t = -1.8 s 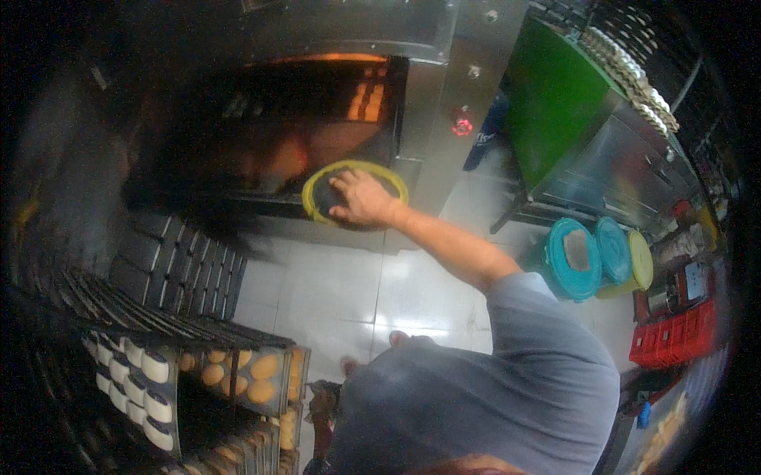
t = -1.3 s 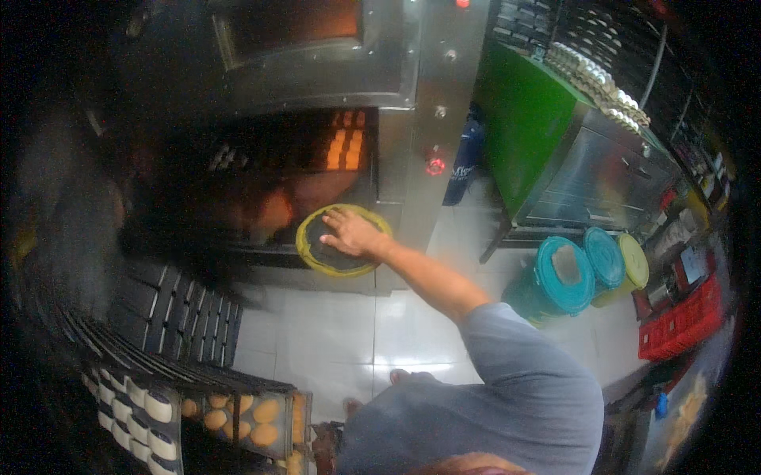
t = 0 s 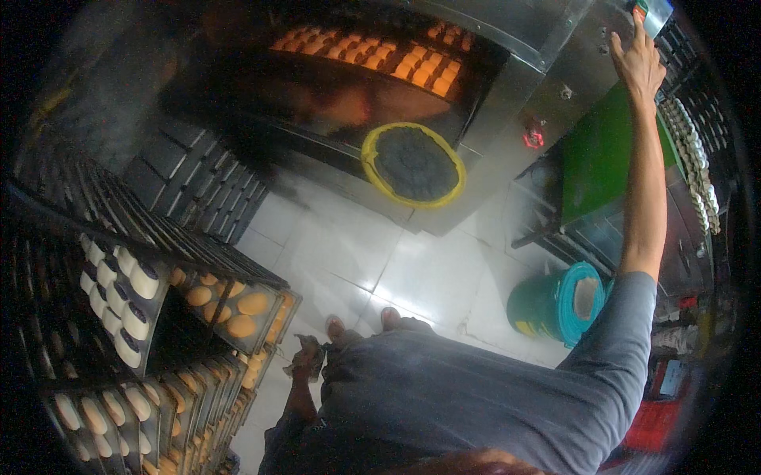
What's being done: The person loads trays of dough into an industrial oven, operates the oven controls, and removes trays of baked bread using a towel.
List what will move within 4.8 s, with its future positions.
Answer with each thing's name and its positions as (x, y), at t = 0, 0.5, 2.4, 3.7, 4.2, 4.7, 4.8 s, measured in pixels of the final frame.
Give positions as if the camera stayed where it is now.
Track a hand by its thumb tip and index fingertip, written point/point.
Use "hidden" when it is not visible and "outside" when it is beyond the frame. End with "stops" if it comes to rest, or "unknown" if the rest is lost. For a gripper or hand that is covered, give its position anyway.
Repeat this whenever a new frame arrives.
beige towel: (306, 355) (306, 350) (359, 146) stops
left hand: (318, 349)/(313, 351) (312, 344)/(313, 345) (390, 149)/(387, 140) stops
right hand: (614, 28)/(633, 11) (608, 31)/(631, 14) (618, 37)/(630, 32) unknown

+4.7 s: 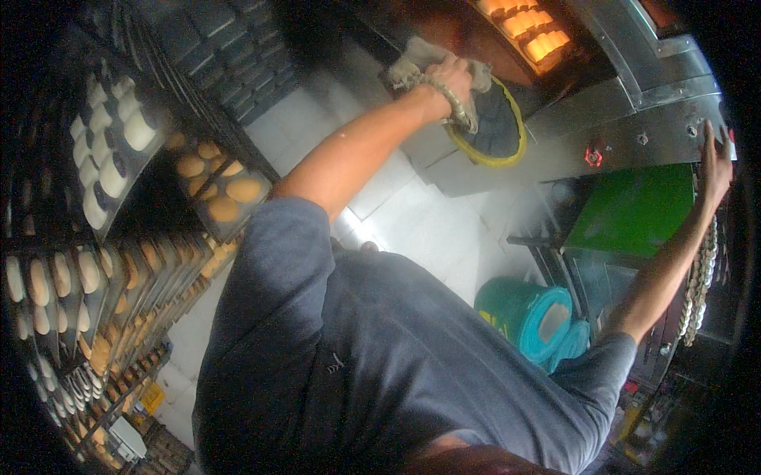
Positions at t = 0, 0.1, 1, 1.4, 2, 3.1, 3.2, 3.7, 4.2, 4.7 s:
round grey pot holder with yellow rim: (491, 122) (491, 122) (491, 122) (468, 113) (465, 78) (514, 74) (515, 74) (501, 91) (470, 173) (478, 185)
beige towel: (430, 70) (433, 72) (260, 301) (281, 211) (371, 10) outside outside (386, 7) (317, 81) (305, 94)
baking tray of white and purple rolls: (536, 34) (536, 34) (536, 34) (536, 34) (536, 34) (536, 34) outside outside (467, 36) (477, 39)
left hand: (465, 91)/(460, 80) (467, 91)/(460, 81) (269, 299)/(264, 297) (271, 213)/(270, 210) (403, 13)/(400, 8) outside outside (409, 6)/(404, 1) (335, 67)/(332, 60) (336, 86)/(334, 78)

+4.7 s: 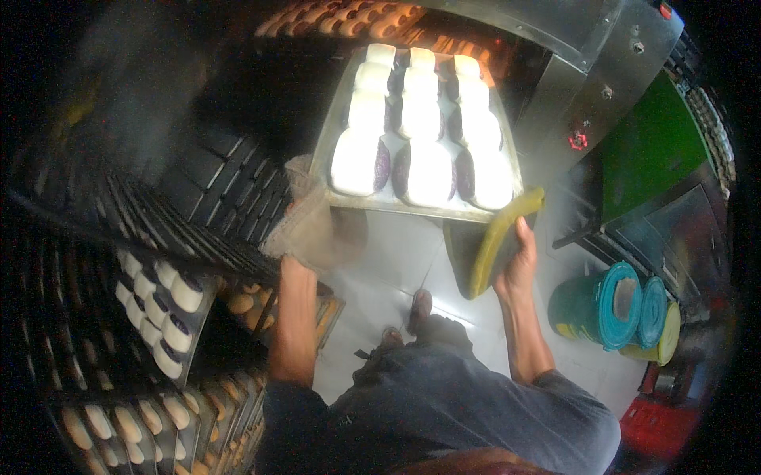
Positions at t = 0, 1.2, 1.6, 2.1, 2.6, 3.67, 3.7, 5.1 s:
round grey pot holder with yellow rim: (487, 242) (477, 146) (488, 157) (482, 149) (509, 150) (463, 165) stops
beige towel: (312, 226) (400, 83) (416, 63) (383, 74) (388, 66) (370, 128) stops
baking tray of white and purple rolls: (419, 131) (438, 43) (443, 35) (469, 37) stops
left hand: (334, 208)/(329, 200) (417, 76)/(415, 71) (429, 60)/(423, 56) (407, 69)/(397, 66) (413, 65)/(401, 64) (397, 125)/(382, 124) (399, 124)/(384, 123) (396, 131)/(387, 115)
right hand: (523, 219)/(505, 210) (506, 121)/(494, 117) (523, 135)/(508, 129) (517, 130)/(497, 127) (518, 145)/(508, 139) (447, 163)/(453, 139) (447, 163)/(453, 139) (443, 168)/(456, 139)

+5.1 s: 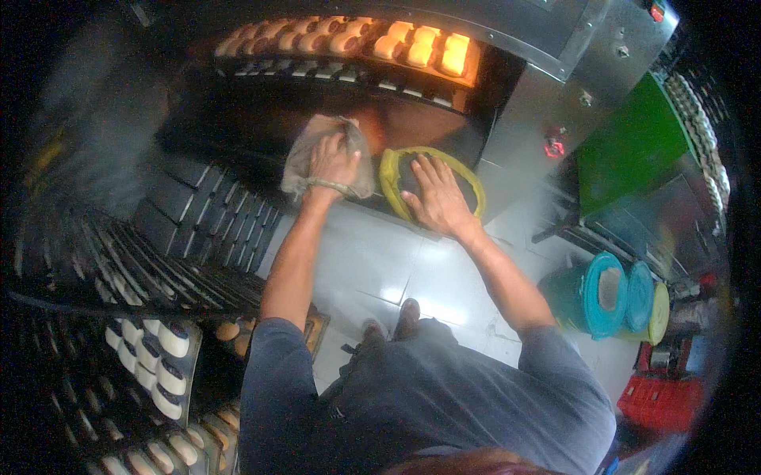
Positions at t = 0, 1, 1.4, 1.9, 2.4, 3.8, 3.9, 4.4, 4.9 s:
beige towel: (329, 157) (336, 149) (331, 150) (327, 151) (347, 140) (342, 376) (342, 380) (343, 392) (336, 380)
left hand: (358, 155)/(349, 138) (354, 151)/(340, 141) (360, 151)/(345, 135) (358, 149)/(344, 134) (382, 140)/(369, 132) (351, 371)/(345, 370) (349, 373)/(343, 371) stops

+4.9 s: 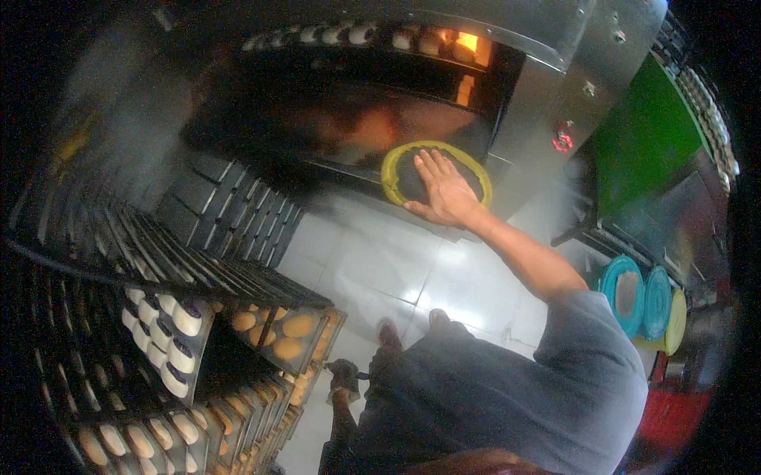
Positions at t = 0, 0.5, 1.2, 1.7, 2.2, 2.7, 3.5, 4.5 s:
beige towel: (344, 379) (347, 385) (342, 376) (339, 385) (372, 419) (376, 435) (377, 445) (373, 437)
left hand: (356, 378)/(350, 373) (357, 386)/(350, 379) (344, 372)/(345, 362) (349, 384)/(346, 372) (385, 415)/(375, 411) (382, 427)/(377, 429) stops
right hand: (410, 202)/(422, 156) (412, 203)/(424, 156) (420, 205)/(433, 155) (414, 202)/(427, 152) (408, 200)/(418, 151) (403, 198)/(416, 149) (403, 196)/(423, 148) (385, 470)/(402, 453)

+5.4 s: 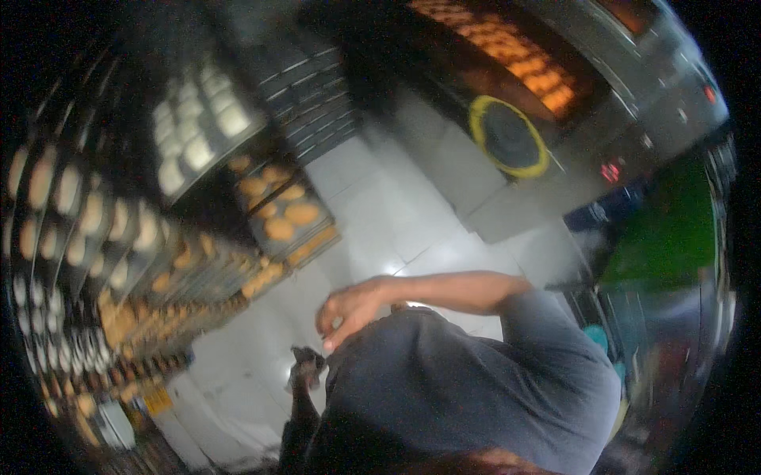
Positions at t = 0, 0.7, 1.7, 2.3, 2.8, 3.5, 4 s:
beige towel: (307, 366) (306, 370) (178, 92) (216, 37) stops
left hand: (320, 358)/(315, 357) (316, 362)/(312, 355) (169, 80)/(184, 83) (234, 12)/(216, 20) (227, 9)/(207, 14) (229, 13)/(208, 21) (230, 12)/(213, 15)
right hand: (330, 342)/(339, 333) (465, 121)/(483, 99) (483, 134)/(505, 110) (480, 134)/(504, 111) stops

